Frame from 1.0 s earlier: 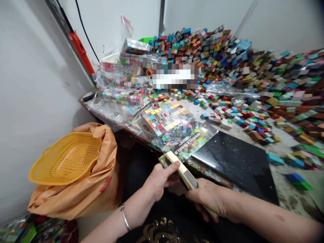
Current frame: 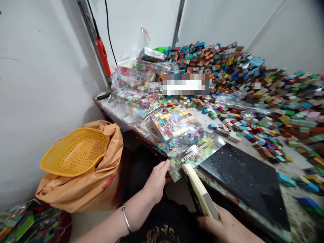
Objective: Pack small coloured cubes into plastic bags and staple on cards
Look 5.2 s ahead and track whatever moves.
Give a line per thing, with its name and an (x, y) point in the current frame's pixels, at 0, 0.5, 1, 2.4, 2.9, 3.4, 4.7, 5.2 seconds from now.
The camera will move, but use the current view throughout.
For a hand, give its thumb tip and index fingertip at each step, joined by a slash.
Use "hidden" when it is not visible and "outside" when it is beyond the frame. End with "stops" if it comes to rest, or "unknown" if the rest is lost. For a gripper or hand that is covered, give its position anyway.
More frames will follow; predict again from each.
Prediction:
cream and black stapler: (199, 192) (236, 181) (266, 171) (289, 138) stops
plastic bag of coloured cubes with green header card: (182, 136) (183, 135) (184, 136) (187, 142) (190, 143) (187, 146) (181, 148) (180, 147)
left hand: (169, 160)/(176, 162) (177, 161)/(177, 166) (181, 160)/(182, 164) (207, 180)/(206, 180) (204, 123)/(206, 125) (212, 126)/(209, 129) (208, 128)/(206, 131) (209, 129)/(206, 131)

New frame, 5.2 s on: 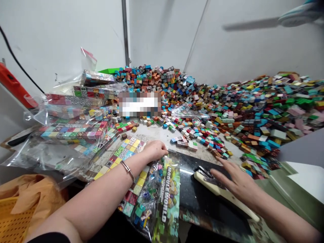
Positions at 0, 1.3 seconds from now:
cream and black stapler: (223, 192) (242, 217)
plastic bag of coloured cubes with green header card: (142, 186) (146, 198)
left hand: (167, 153)/(166, 155) (174, 160)/(171, 162)
right hand: (214, 170)/(214, 158) (232, 222)/(222, 227)

